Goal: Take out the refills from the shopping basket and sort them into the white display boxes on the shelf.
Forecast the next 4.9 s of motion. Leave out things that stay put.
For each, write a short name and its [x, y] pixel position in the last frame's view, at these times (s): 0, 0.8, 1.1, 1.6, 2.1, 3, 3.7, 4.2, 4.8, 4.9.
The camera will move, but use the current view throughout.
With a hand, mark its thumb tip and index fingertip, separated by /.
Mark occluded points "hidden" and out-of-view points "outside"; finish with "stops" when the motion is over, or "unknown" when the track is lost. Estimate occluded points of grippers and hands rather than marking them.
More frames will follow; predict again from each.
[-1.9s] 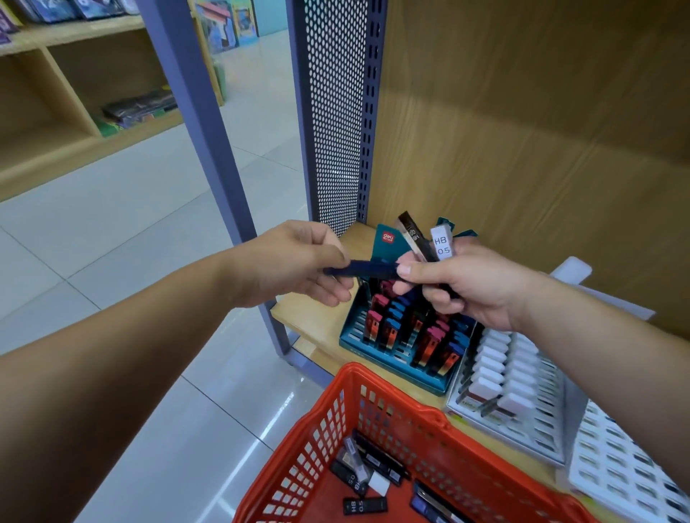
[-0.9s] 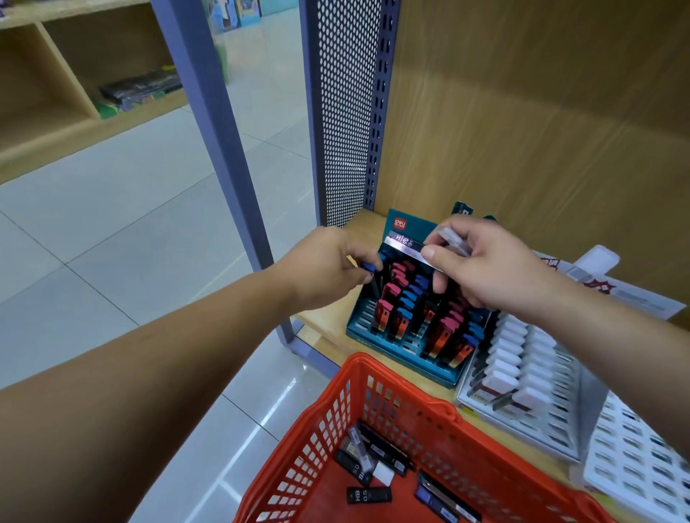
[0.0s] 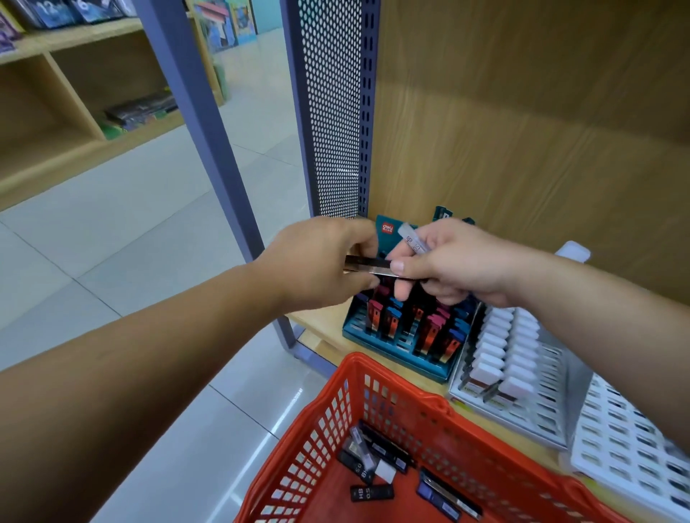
long refill case with black cap: [375, 266] [352, 288] [356, 270] [343, 288] [350, 286] [355, 302] [361, 312] [360, 312] [363, 304] [361, 294]
clear HB 0.5 refill case: [414, 240] [404, 248] [395, 252] [388, 252] [388, 252] [387, 257] [396, 251] [399, 265] [434, 277] [433, 275]
left hand: [376, 281]/[369, 257] [355, 285]/[347, 296] [356, 281]/[353, 277] [345, 297]/[342, 282] [352, 282]/[349, 281] [352, 299]/[362, 294] [359, 310]/[366, 308] [329, 277]/[356, 277] [361, 300]/[364, 299] [360, 285]/[360, 284]
right hand: [395, 261]/[392, 269] [395, 250]/[400, 265] [361, 292]/[391, 269] [349, 288]/[386, 273] [382, 260]/[375, 262] [367, 263]/[374, 269] [375, 258]/[388, 267] [413, 279]/[403, 273] [408, 294]/[436, 287] [408, 294]/[436, 288]

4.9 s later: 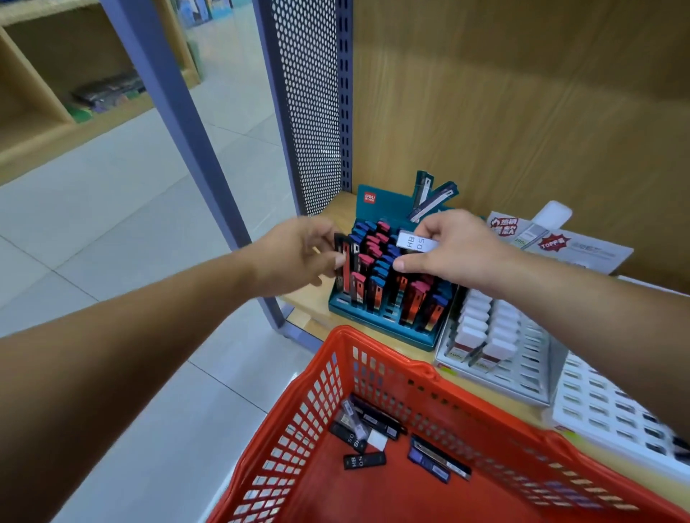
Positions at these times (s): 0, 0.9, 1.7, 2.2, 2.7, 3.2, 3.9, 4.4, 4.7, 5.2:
long refill case with black cap: [344, 264] [406, 296] hidden hidden hidden hidden hidden hidden hidden hidden
clear HB 0.5 refill case: [416, 243] [438, 243] [456, 270] outside outside hidden hidden hidden hidden hidden
black HB 0.5 refill case: [364, 460] [364, 460] [364, 460] [364, 460] [364, 460] [364, 460] [364, 460] [374, 457] [364, 465] [358, 443]
small clear refill case: [354, 419] [354, 419] [354, 419] [354, 419] [354, 419] [354, 419] [354, 419] [354, 419] [354, 419] [345, 401]
long refill case with blue cap: [441, 456] [441, 456] [441, 456] [441, 456] [441, 456] [441, 456] [432, 452] [426, 449] [422, 458] [412, 440]
small purple refill case: [429, 465] [429, 465] [429, 465] [429, 465] [429, 465] [429, 465] [429, 465] [419, 458] [415, 468] [413, 444]
left hand: [343, 256]/[343, 255] [396, 283]/[406, 275] [437, 270]/[436, 246] [680, 392]/[663, 382] outside [679, 417]/outside [394, 506]/[394, 495] [374, 470]/[383, 458] [365, 472]/[358, 453] [349, 447]/[357, 397]
right hand: [391, 263]/[419, 256] [439, 243]/[440, 259] [467, 284]/[461, 272] outside outside outside [491, 518]/[508, 511] [422, 464]/[432, 448] [415, 484]/[427, 464] [413, 465]/[411, 449]

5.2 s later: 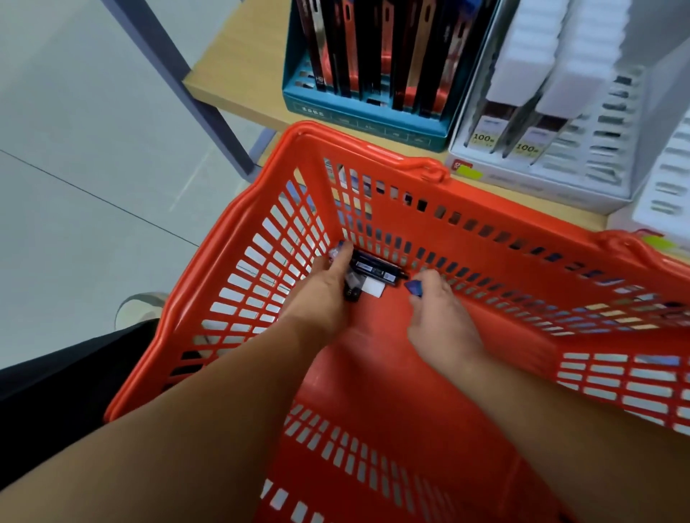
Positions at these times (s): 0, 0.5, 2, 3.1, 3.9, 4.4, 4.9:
black HB 0.5 refill case: [353, 293] [358, 320] [359, 318] hidden hidden hidden hidden
refill case with white cap: [370, 286] [369, 309] [336, 286] [352, 282] hidden outside outside
long refill case with pink cap: [374, 271] [358, 282] [364, 282] [358, 269] hidden hidden outside
long refill case with blue cap: [378, 263] [379, 281] [407, 286] [444, 310] hidden outside outside
long refill case with black cap: hidden hidden [402, 293] [434, 315] hidden hidden hidden
long refill case with blue cap: [415, 286] hidden hidden [466, 348] hidden hidden hidden
small purple refill case: [415, 289] hidden hidden [453, 307] hidden hidden hidden
left hand: [340, 296]/[348, 243] [356, 323]/[356, 287] [357, 297]/[358, 300] [373, 301]/[366, 313] unknown
right hand: [415, 309]/[413, 293] [378, 294]/[398, 286] [399, 305]/[422, 301] [403, 324]/[418, 326] unknown

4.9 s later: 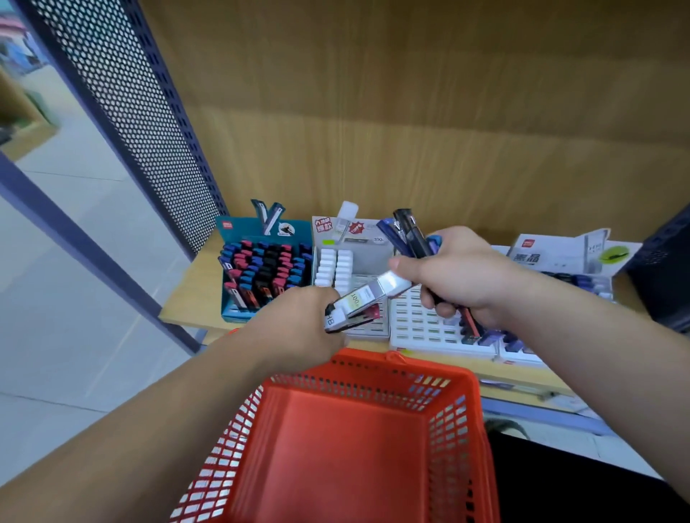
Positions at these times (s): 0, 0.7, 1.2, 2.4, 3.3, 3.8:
black HB 0.5 refill case: hidden hidden hidden hidden [249, 300] [160, 288]
black HB 0.5 refill case: hidden hidden hidden [274, 283] [190, 295] [139, 303]
small clear refill case: hidden [303, 277] [300, 274] [285, 281] [237, 308] [148, 302]
refill case with white cap: [367, 297] [358, 268] [375, 257] [361, 265] hidden hidden
long refill case with pink cap: [361, 317] [319, 263] [313, 262] [307, 272] [272, 289] [203, 277]
long refill case with blue cap: [396, 239] [389, 222] [383, 222] [353, 249] [277, 240] [217, 229]
long refill case with black cap: [415, 239] [407, 223] [395, 220] [358, 246] [301, 243] [231, 223]
long refill case with blue cap: [453, 289] [436, 273] [411, 229] hidden hidden hidden
black HB 0.5 refill case: [405, 258] [415, 234] hidden hidden hidden hidden
left hand: [349, 333]/[331, 326] [336, 285]/[330, 295] [321, 283]/[314, 286] [307, 279]/[307, 286] [267, 309]/[260, 304] [180, 292]/[183, 295]
right hand: [388, 259]/[403, 269] [379, 249]/[383, 259] [389, 240]/[400, 247] [374, 260]/[367, 250] [265, 253]/[293, 269] [216, 252]/[239, 255]

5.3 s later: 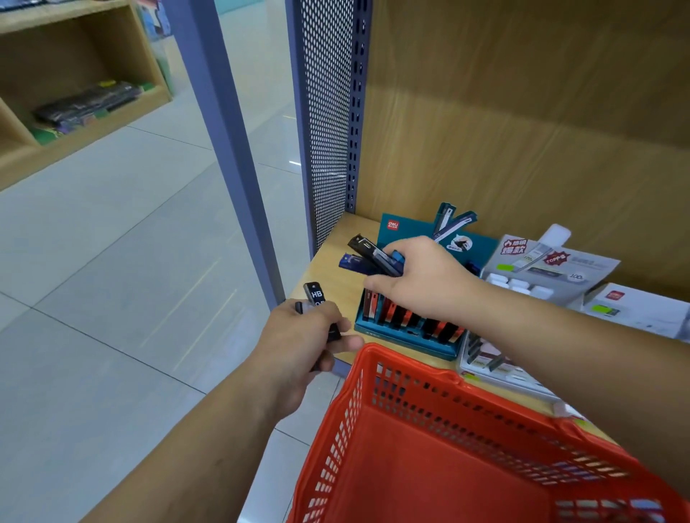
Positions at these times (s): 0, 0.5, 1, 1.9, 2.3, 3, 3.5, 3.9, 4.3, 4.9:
black HB 0.5 refill case: [317, 299] [347, 268] [318, 223] [373, 261] [377, 267] [380, 269] [391, 217] [372, 187] [418, 268] [427, 307]
small clear refill case: [301, 307] [335, 285] hidden hidden hidden hidden hidden [352, 198] hidden hidden
long refill case with blue cap: [360, 265] [389, 290] [344, 246] [382, 279] [385, 285] hidden hidden hidden hidden hidden
long refill case with black cap: [375, 256] [418, 283] [422, 239] [421, 237] [423, 236] [423, 237] [427, 248] [409, 227] [427, 301] [427, 321]
long refill case with blue cap: hidden hidden [442, 242] [438, 246] [441, 244] [440, 245] [447, 253] [489, 263] [503, 293] [547, 299]
small purple refill case: hidden hidden hidden [435, 250] [437, 248] [437, 249] [456, 261] [473, 271] [491, 282] [534, 291]
black HB 0.5 refill case: hidden hidden hidden hidden hidden hidden hidden [461, 242] [470, 260] [503, 263]
left hand: [337, 318]/[331, 313] [371, 269]/[369, 296] [328, 230]/[330, 232] [377, 268]/[376, 273] [381, 275]/[382, 275] [379, 271]/[375, 271] [414, 218]/[400, 241] [383, 200]/[379, 210] [422, 281]/[420, 276] [427, 311]/[426, 304]
right hand: [364, 276]/[378, 279] [397, 301]/[404, 309] [405, 252]/[427, 263] [406, 251]/[416, 261] [410, 252]/[419, 261] [409, 254]/[417, 262] [414, 270]/[422, 278] [432, 247]/[448, 258] [456, 252]/[445, 262] [497, 258]/[486, 269]

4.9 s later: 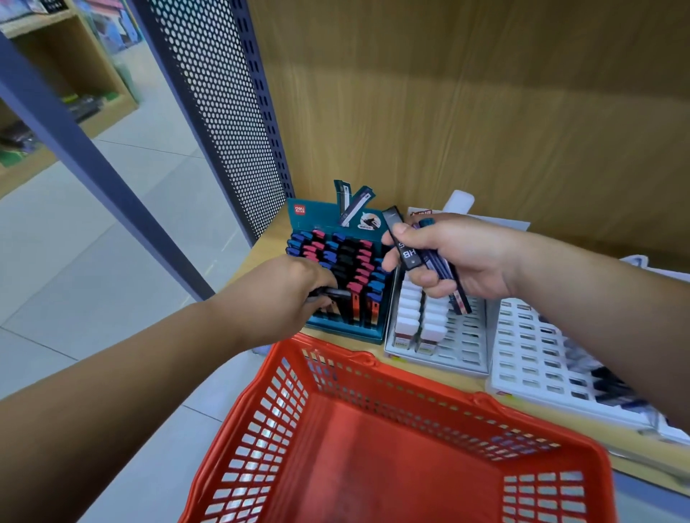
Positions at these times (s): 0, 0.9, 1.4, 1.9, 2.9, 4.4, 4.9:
black HB 0.5 refill case: [332, 292] [286, 227] [307, 242] [234, 253] [248, 270] [391, 261] [571, 294]
black HB 0.5 refill case: hidden hidden [279, 254] [212, 269] hidden hidden hidden
small clear refill case: hidden hidden [289, 256] [222, 271] [234, 279] [378, 282] [556, 314]
long refill case with blue cap: [448, 272] [417, 267] [358, 240] [280, 241] [286, 264] hidden hidden
small purple refill case: [436, 264] [404, 237] [373, 203] [322, 188] [298, 240] [523, 284] outside
black HB 0.5 refill case: [402, 238] [311, 275] [297, 310] [229, 325] hidden hidden hidden
left hand: [330, 296]/[333, 289] [316, 230]/[320, 240] [341, 258]/[343, 262] [265, 262]/[264, 265] [269, 275]/[269, 283] [440, 279]/[428, 309] [660, 351]/[640, 346]
right hand: [394, 234]/[387, 246] [377, 209]/[372, 233] [356, 190]/[350, 204] [280, 203]/[295, 217] [279, 258]/[292, 262] [485, 260]/[495, 300] outside

